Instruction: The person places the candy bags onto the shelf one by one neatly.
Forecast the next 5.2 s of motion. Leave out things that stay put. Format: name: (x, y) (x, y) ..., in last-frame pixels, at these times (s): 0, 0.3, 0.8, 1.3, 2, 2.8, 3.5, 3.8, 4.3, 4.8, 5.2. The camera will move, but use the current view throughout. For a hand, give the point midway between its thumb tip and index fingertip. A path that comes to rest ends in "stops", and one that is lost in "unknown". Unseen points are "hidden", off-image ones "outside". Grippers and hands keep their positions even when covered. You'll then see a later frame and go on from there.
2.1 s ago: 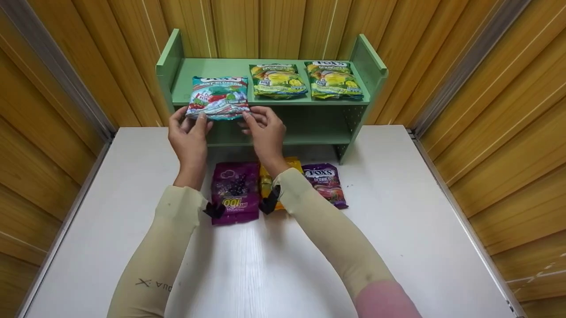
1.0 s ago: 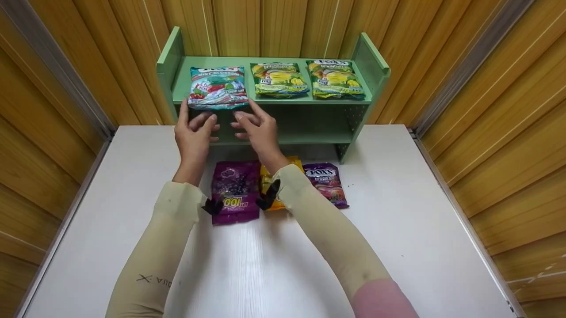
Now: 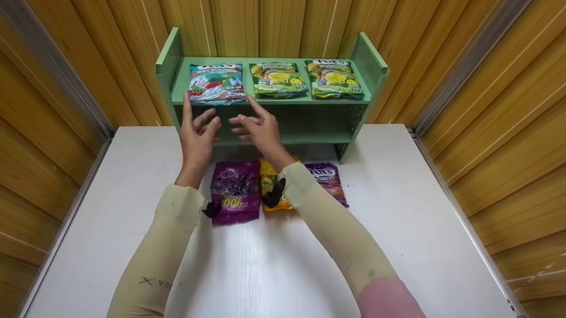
magenta Lot 100 candy bag: (236, 192) (236, 192) (236, 192) (236, 192) (236, 192) (236, 192) (236, 192) (236, 192) (228, 189) (222, 189) (223, 190)
left hand: (204, 108) (224, 120) (243, 138) (251, 146) (258, 154) (266, 169) (267, 170) (266, 170) (259, 169) (254, 169) (262, 175)
right hand: (248, 107) (250, 117) (269, 131) (284, 140) (293, 148) (301, 164) (304, 170) (305, 171) (306, 172) (308, 173) (314, 173)

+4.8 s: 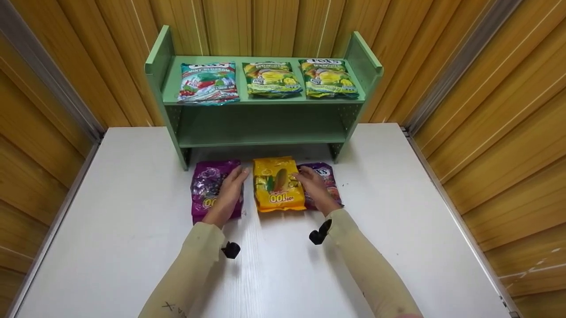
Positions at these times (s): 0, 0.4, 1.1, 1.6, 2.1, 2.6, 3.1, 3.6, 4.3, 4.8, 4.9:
left hand: (249, 170) (256, 176) (261, 184) (262, 190) (263, 195) (267, 192) stops
right hand: (302, 173) (308, 173) (307, 178) (303, 187) stops

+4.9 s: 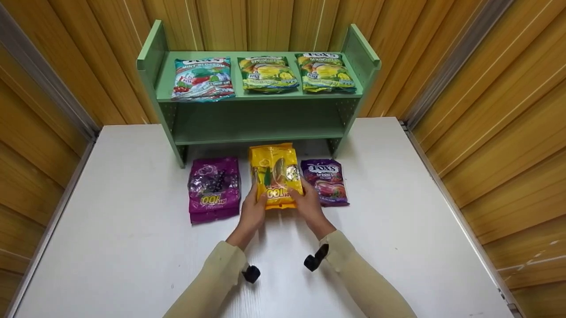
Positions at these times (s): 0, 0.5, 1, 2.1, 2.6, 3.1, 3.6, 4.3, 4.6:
yellow Lot 100 candy bag: (275, 176) (276, 173) (277, 170) (274, 158) (273, 153) (271, 149) (270, 144) (269, 138) (269, 136)
left hand: (265, 187) (265, 185) (266, 182) (263, 169) (261, 164) (260, 160) (260, 154) (259, 151) (259, 149)
right hand: (297, 183) (299, 180) (300, 176) (297, 165) (295, 160) (295, 156) (294, 150) (293, 144) (293, 142)

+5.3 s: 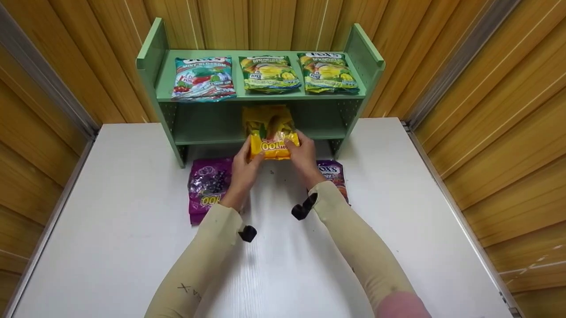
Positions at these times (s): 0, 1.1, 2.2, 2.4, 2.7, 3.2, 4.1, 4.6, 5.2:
yellow Lot 100 candy bag: (270, 132) (269, 129) (268, 126) (268, 126) (270, 126) (270, 129) (269, 124) (270, 121) (280, 120)
right hand: (294, 136) (293, 132) (293, 129) (294, 131) (296, 138) (297, 149) (295, 143) (296, 140) (306, 140)

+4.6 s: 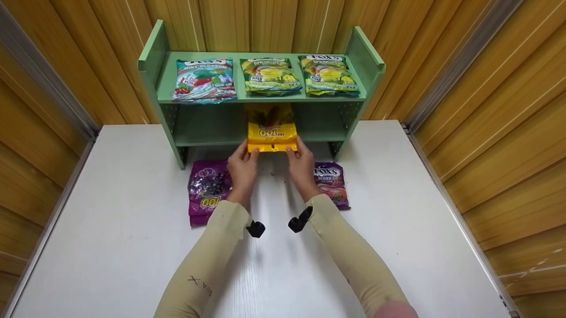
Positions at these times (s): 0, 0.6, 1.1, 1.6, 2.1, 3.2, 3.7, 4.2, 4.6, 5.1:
yellow Lot 100 candy bag: (271, 123) (281, 122) (297, 121) (307, 121) (316, 121) stops
left hand: (256, 146) (266, 144) (283, 142) unknown
right hand: (296, 143) (306, 142) (321, 141) (332, 141) (342, 143) (362, 154) (358, 167) (354, 174) (354, 178) (353, 180)

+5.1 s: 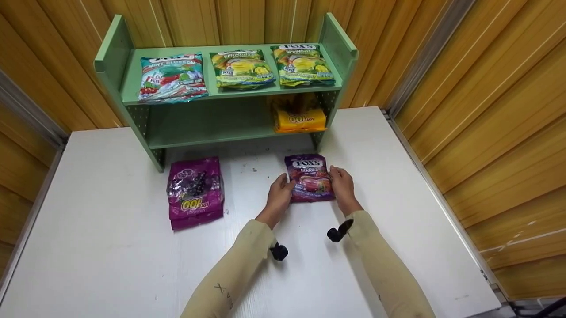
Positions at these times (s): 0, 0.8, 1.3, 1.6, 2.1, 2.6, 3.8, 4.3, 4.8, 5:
purple Fox's berries candy bag: (309, 178) (308, 178) (307, 176) (306, 176) (303, 176) (299, 173) (293, 174) (290, 172) stops
left hand: (293, 179) (298, 180) (298, 179) (297, 179) (292, 180) (291, 177) (283, 178) (279, 178) stops
right hand: (336, 170) (331, 173) (329, 174) (327, 174) (324, 175) (321, 176) (316, 179) (313, 177) stops

